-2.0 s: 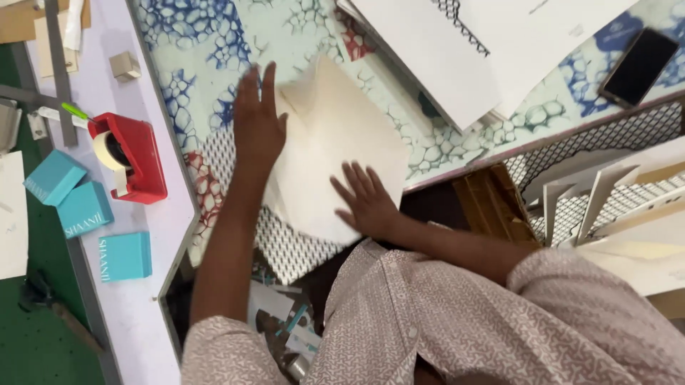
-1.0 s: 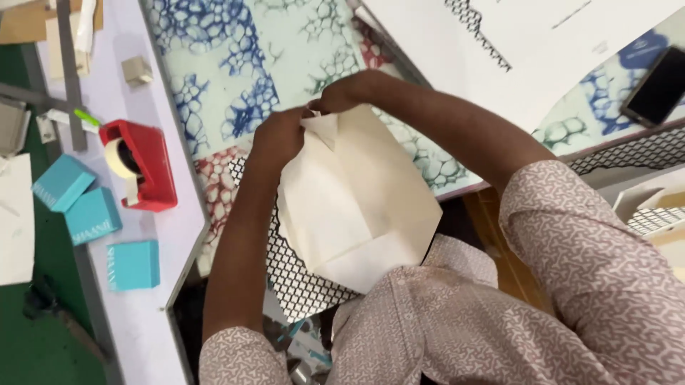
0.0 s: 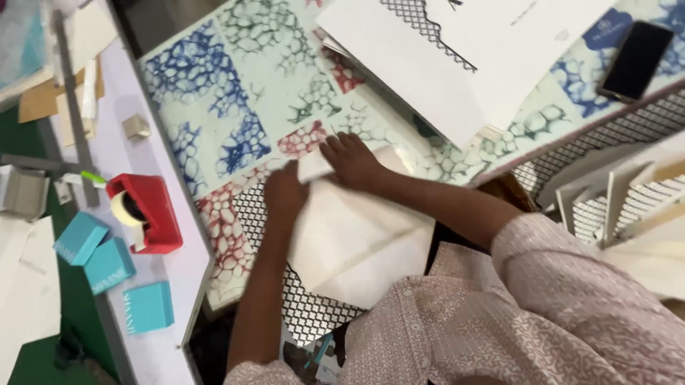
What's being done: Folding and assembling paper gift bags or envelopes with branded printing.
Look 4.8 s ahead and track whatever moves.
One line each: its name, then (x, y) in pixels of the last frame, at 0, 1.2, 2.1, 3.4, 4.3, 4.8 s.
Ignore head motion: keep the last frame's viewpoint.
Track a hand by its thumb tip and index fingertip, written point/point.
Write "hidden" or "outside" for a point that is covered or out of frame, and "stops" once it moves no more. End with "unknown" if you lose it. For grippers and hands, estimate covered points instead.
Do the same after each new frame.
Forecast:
white AMBER paper bag with folded bottom: (342, 235) (344, 238) (344, 233) (326, 197) (311, 209) (321, 207)
left hand: (312, 182)/(298, 168) (340, 187)/(314, 155) (346, 191)/(332, 165) (255, 188)/(253, 190) unknown
right hand: (339, 163)/(338, 154) (333, 172)/(320, 150) (352, 172)/(351, 141) (368, 202)/(369, 195) (322, 207)/(312, 185) (342, 225)/(343, 182)

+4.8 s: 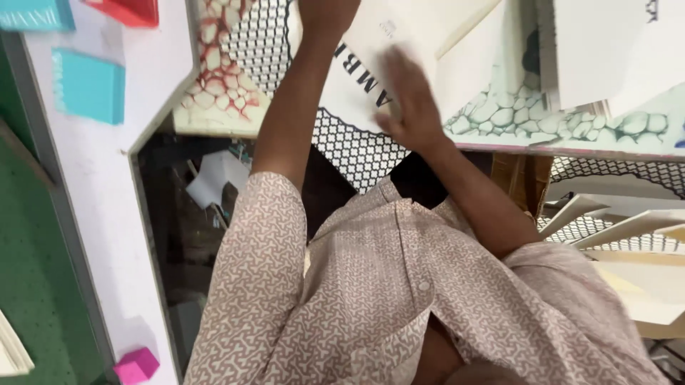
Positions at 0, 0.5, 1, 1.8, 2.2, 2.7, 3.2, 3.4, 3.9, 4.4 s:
white AMBER paper bag with folded bottom: (369, 64) (405, 7) (367, 40) (379, 29) (383, 41) (371, 45) (372, 37) (376, 42) (376, 34) (394, 12)
right hand: (380, 104)/(422, 46) (456, 109)/(464, 96) (420, 129)/(429, 108) (427, 123)/(436, 110) (433, 133)/(430, 122) (435, 140)/(431, 124) (432, 137)/(434, 126) (434, 129)/(444, 124) (425, 122)/(458, 64) (429, 126)/(473, 61)

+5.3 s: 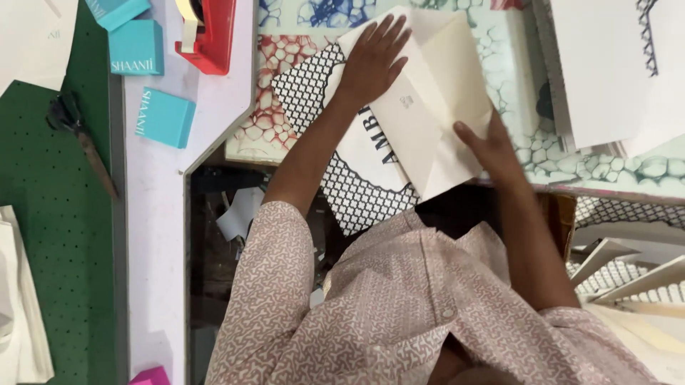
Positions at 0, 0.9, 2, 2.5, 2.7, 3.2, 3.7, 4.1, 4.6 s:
white AMBER paper bag with folded bottom: (396, 118) (345, 117) (432, 119) (614, 141) (605, 133) (584, 133) (591, 132) (619, 126) outside
left hand: (406, 58)/(407, 25) (410, 73)/(392, 49) (342, 80)/(341, 60) (463, 78)/(472, 28) (479, 72)/(510, 23) (492, 74)/(497, 47) (490, 64)/(473, 39) (445, 23)/(449, 24) (329, 152)/(334, 158)
right hand: (450, 139)/(467, 113) outside (515, 151)/(508, 147) (624, 215)/(623, 203) (613, 209)/(612, 198) (601, 203)/(599, 195) (604, 201)/(604, 191) (661, 214)/(647, 216) unknown

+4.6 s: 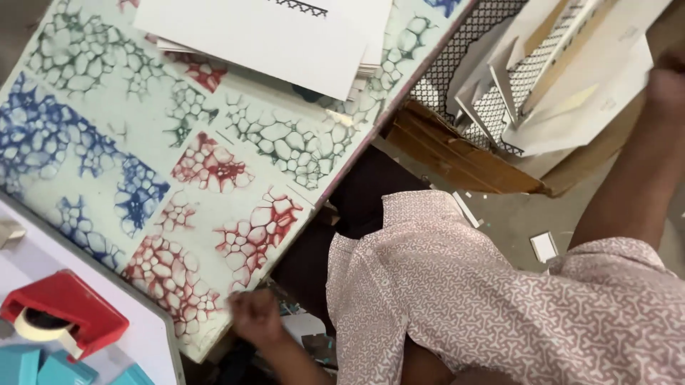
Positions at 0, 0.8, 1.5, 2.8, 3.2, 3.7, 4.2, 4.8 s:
white AMBER paper bag with folded bottom: (436, 104) (604, 63) (508, 174) (508, 174) (508, 174) (508, 174) hidden hidden
white AMBER paper bag with open ends: (268, 32) (268, 32) (268, 32) (274, 200) (268, 217) (230, 264) outside outside
left hand: (229, 306)/(234, 307) (310, 250)/(315, 245) (292, 323)/(295, 316) (184, 200)/(143, 184) (193, 223)/(145, 205) (120, 257)/(95, 265) outside outside

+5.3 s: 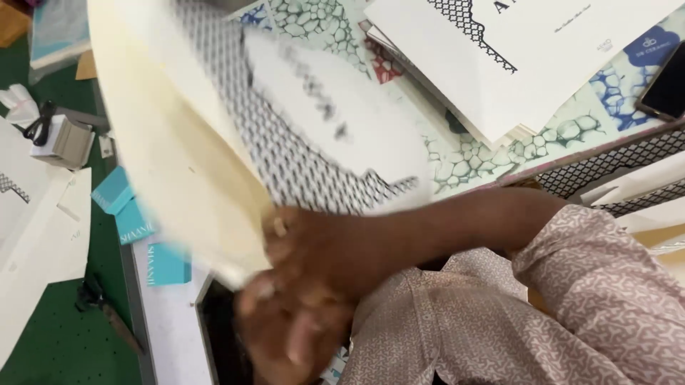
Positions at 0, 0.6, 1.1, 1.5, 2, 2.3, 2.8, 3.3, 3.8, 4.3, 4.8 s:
white AMBER paper bag with open ends: (262, 134) (278, 172) (347, 151) (360, 141) (309, 130) (316, 144) (357, 133) (331, 194) (335, 182) (312, 233) (299, 166)
left hand: (317, 282)/(302, 277) (387, 287)/(376, 269) (378, 257)/(377, 244) (356, 257)/(332, 243) (352, 265)/(331, 259) (376, 287)/(333, 258) (344, 248)/(299, 222) (170, 302)/(164, 310) (215, 289)/(188, 283) (247, 324)/(223, 326) unknown
right hand: (303, 300)/(331, 253) (391, 303)/(428, 258) (475, 235)/(476, 205) (405, 209)/(406, 203) (362, 291)/(365, 246) (430, 315)/(418, 258) (372, 187)/(391, 182) (510, 60)/(493, 47) (439, 100)/(464, 9) (427, 127)/(413, 107) (491, 77)/(471, 57)

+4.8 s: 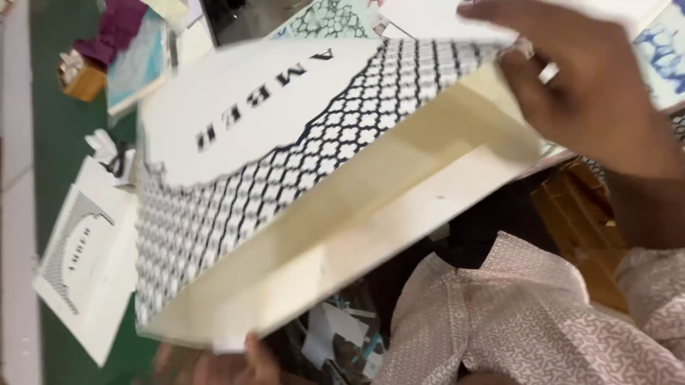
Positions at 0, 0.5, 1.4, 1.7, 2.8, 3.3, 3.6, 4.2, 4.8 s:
white AMBER paper bag with open ends: (310, 171) (339, 164) (350, 159) (342, 167) (358, 174) (347, 176) (342, 174) (342, 155) (350, 165)
right hand: (492, 56)/(467, 38) (482, 182)/(445, 162) (423, 145)/(430, 120) (419, 162)/(424, 124) (388, 93)/(393, 72) (414, 172)/(430, 134) (411, 158)/(425, 119) (414, 155)/(422, 120) (451, 139)/(449, 120)

